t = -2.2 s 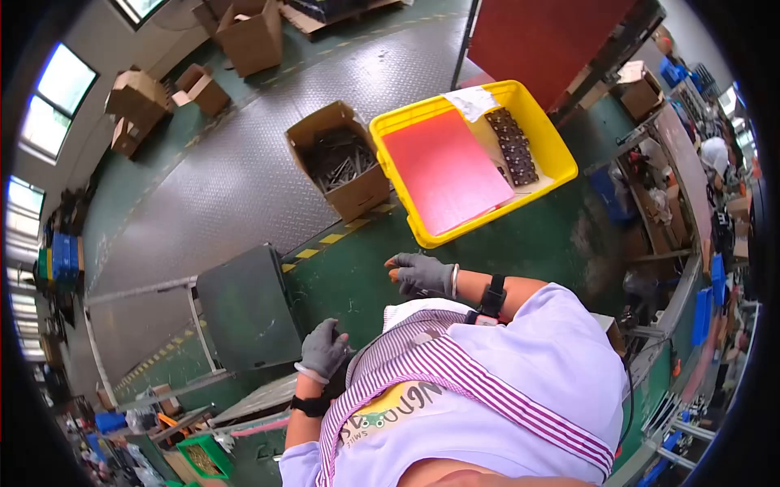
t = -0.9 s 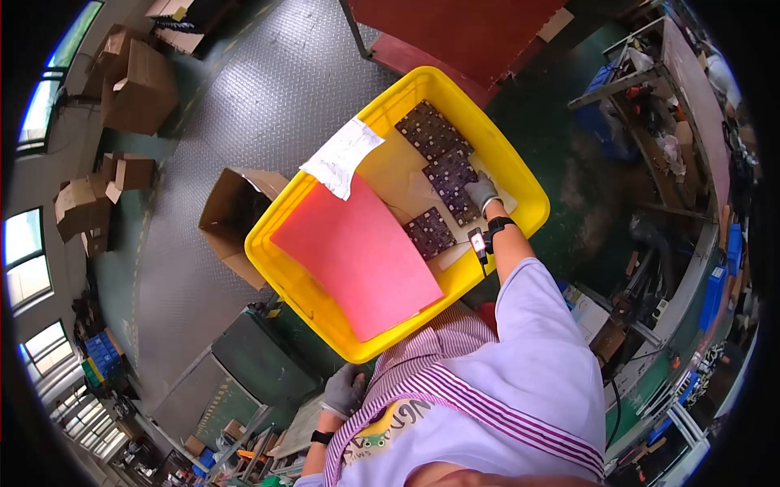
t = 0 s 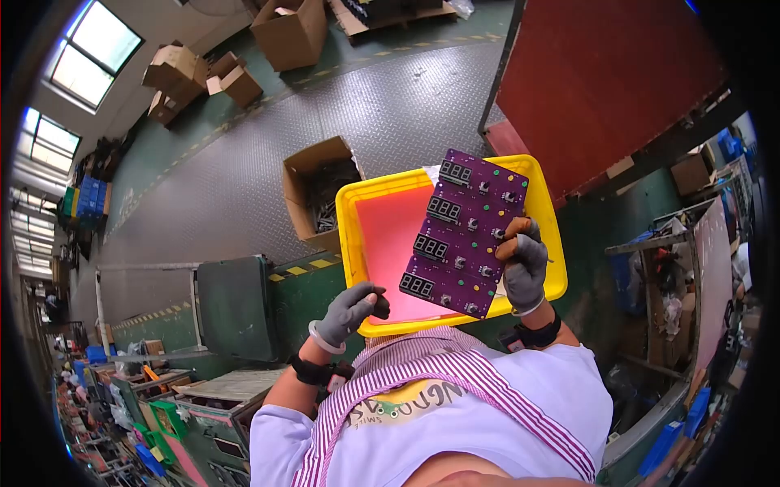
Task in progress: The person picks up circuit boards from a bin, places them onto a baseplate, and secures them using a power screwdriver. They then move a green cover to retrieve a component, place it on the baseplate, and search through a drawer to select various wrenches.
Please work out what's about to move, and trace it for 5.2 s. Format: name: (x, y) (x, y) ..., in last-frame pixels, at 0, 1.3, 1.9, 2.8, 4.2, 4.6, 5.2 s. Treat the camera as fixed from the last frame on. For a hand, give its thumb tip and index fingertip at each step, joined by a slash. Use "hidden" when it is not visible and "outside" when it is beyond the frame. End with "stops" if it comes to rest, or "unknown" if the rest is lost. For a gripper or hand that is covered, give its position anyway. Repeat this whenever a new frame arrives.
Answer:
purple circuit board panel: (464, 233) (375, 306) (321, 338) (271, 481) outside stops
dark-handled pliers: hidden hidden hidden (191, 459) outside outside outside
left hand: (374, 297)/(385, 295) (375, 314)/(383, 307) (314, 388)/(306, 382) outside outside stops
right hand: (507, 264)/(503, 258) (436, 297)/(422, 290) (344, 353)/(323, 336) (200, 456)/(201, 451) outside outside outside

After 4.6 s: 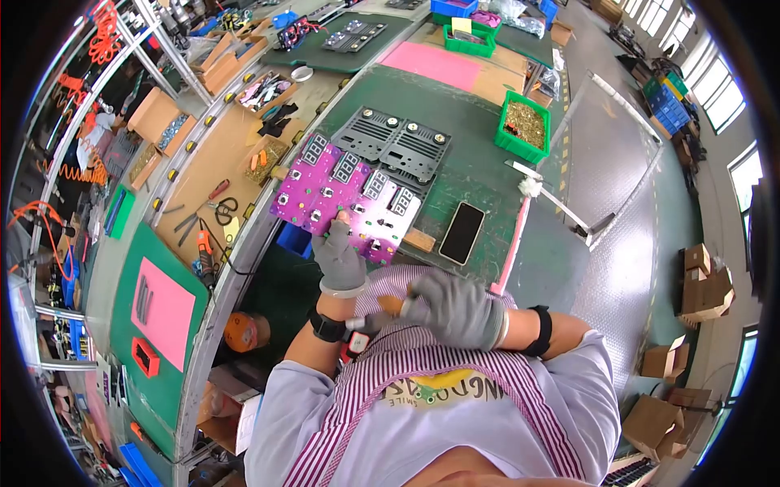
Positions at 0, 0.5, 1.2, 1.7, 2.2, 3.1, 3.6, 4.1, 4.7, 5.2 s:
purple circuit board panel: (345, 198) (360, 208) (388, 213) (388, 212) (389, 207) (391, 218) (376, 238) (368, 204) (426, 174) (362, 162)
dark-handled pliers: (384, 318) (431, 194) (441, 193) (439, 193) (399, 297) (421, 182) (485, 188) (543, 207) (506, 213) (506, 213)
left hand: (350, 224)/(345, 215) (362, 233)/(359, 224) (387, 238)/(387, 227) (384, 238)/(380, 221) (393, 230)/(390, 221) (386, 248)/(388, 235) (372, 245)/(371, 231) (358, 212)/(358, 206) (405, 191)/(391, 192) (335, 147)/(347, 157)
right hand: (424, 286)/(417, 262) (463, 223)/(448, 193) (468, 218)/(457, 182) (471, 224)/(460, 185) (427, 284)/(415, 263) (456, 220)/(445, 179) (499, 221)/(494, 187) (533, 209)/(548, 195) (442, 170)/(446, 143) (400, 167)/(411, 167)

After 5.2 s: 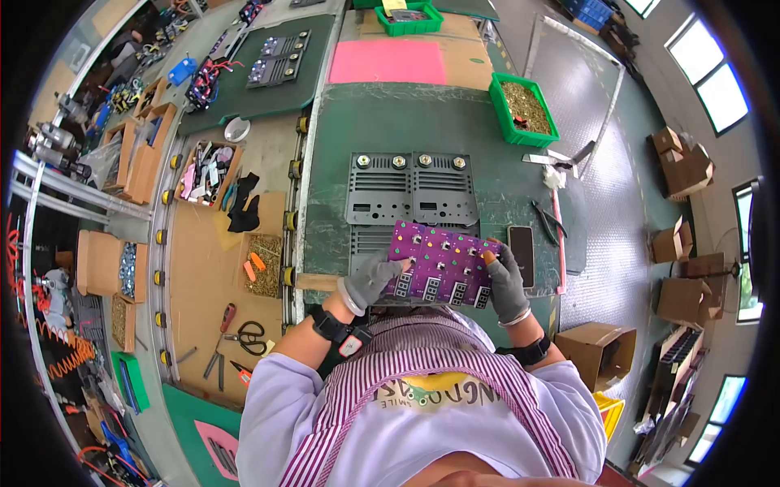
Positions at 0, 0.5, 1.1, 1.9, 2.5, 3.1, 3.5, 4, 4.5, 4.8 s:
purple circuit board panel: (441, 264) (426, 297) (462, 292) (495, 296) (478, 288) (454, 285) (477, 281) (514, 297) (486, 281) (442, 280)
small purple circuit board: hidden hidden (436, 250) (387, 202) (381, 204) stops
small purple circuit board: hidden hidden hidden hidden hidden hidden (469, 254) (451, 200) (446, 207) (446, 207)
left hand: (409, 267)/(415, 262) (415, 284)/(431, 269) (437, 259)/(437, 253) (386, 207)/(392, 187) (376, 229)/(371, 217) (450, 275)/(453, 264) (463, 260)/(461, 253) (454, 208)/(451, 196) (488, 277)/(493, 270) (435, 275)/(444, 266)
right hand: (490, 255)/(488, 241) (432, 286)/(440, 261) (456, 267)/(470, 251) (499, 277)/(508, 265) (485, 267)/(490, 246) (466, 281)/(470, 254) (482, 273)/(494, 260) (517, 290)/(524, 277) (490, 282)/(490, 244) (446, 275)/(438, 257)

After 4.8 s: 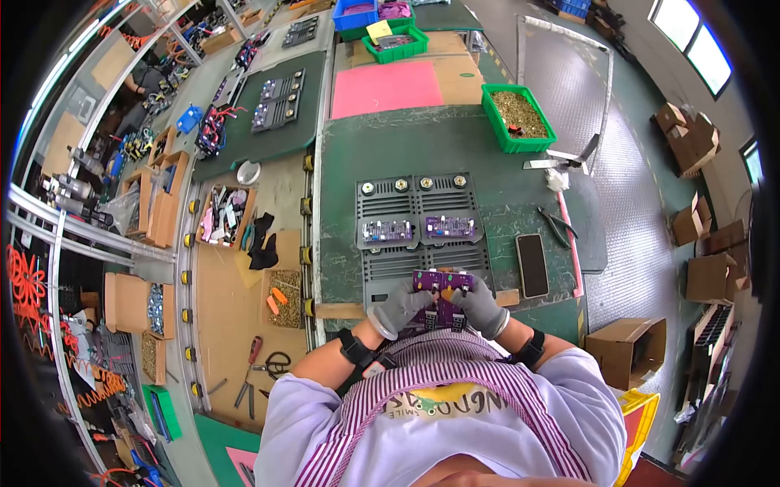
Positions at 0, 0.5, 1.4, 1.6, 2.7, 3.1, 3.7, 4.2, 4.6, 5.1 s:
purple circuit board panel: (441, 298) (438, 303) (502, 311) (502, 314) (475, 303) (466, 285) (460, 292) stops
small purple circuit board: hidden (415, 296) (404, 295) (404, 291) (390, 301) stops
left hand: (437, 294)/(446, 284) (424, 304)/(430, 294) (404, 303)/(406, 281) (404, 300)/(408, 278) (456, 315)/(464, 304) (463, 297)/(462, 293) (528, 300)/(531, 286) (599, 270)/(596, 264) (579, 226)/(575, 222) (575, 209)/(575, 202)
right hand: (450, 293)/(441, 276) (432, 306)/(427, 284) (506, 298)/(506, 285) (507, 302)/(507, 288) (500, 318)/(495, 303) (567, 309)/(560, 301) (586, 286)/(578, 282) (605, 265)/(601, 263) (605, 260)/(604, 258) (564, 266)/(563, 268)

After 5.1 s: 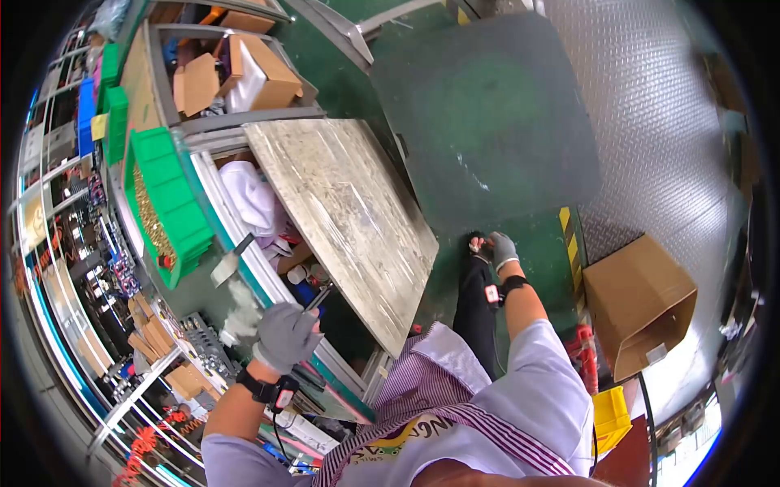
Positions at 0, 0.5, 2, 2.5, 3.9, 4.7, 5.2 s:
large dark green board: (485, 122) (481, 118) (431, 361) (466, 357) (279, 392) (191, 373) (213, 371)
left hand: (316, 329)/(314, 314) (313, 325)/(318, 309) outside/(461, 479) (477, 424)/(490, 401) outside (245, 432)/(247, 427) (252, 420)/(260, 417)
right hand: (488, 235)/(489, 235) (453, 222)/(450, 223) (536, 482)/outside outside (495, 411)/(470, 383) (125, 354)/(125, 346) (163, 332)/(166, 321)

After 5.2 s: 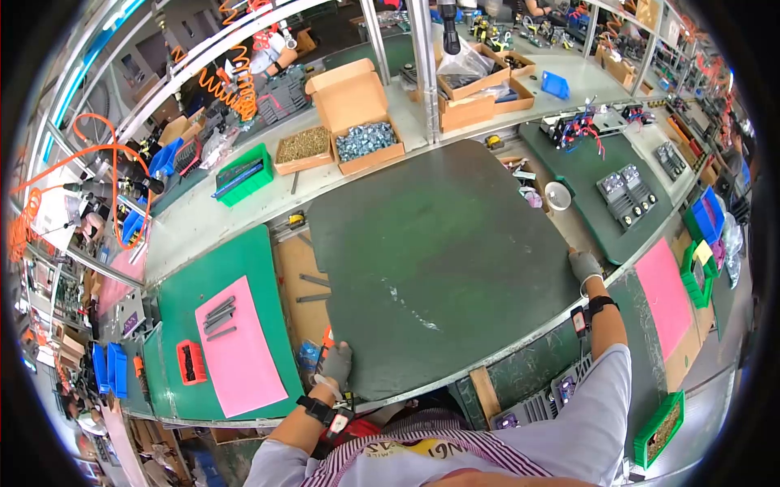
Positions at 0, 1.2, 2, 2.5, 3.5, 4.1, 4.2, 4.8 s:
large dark green board: (441, 268) (532, 212) (554, 208) stops
orange and black power screwdriver: (327, 351) (329, 350) (412, 339) (501, 473) hidden hidden hidden hidden
left hand: (345, 343)/(342, 349) (333, 369)/(322, 358) (389, 352)/(388, 335) (461, 370)/(469, 360) (458, 329)/(460, 327) (458, 318)/(460, 319) (470, 329)/(472, 332) (580, 480)/(575, 484)
right hand: (571, 250)/(575, 260) (478, 301)/(483, 278) (463, 349)/(466, 341) (492, 463)/(499, 437) unknown

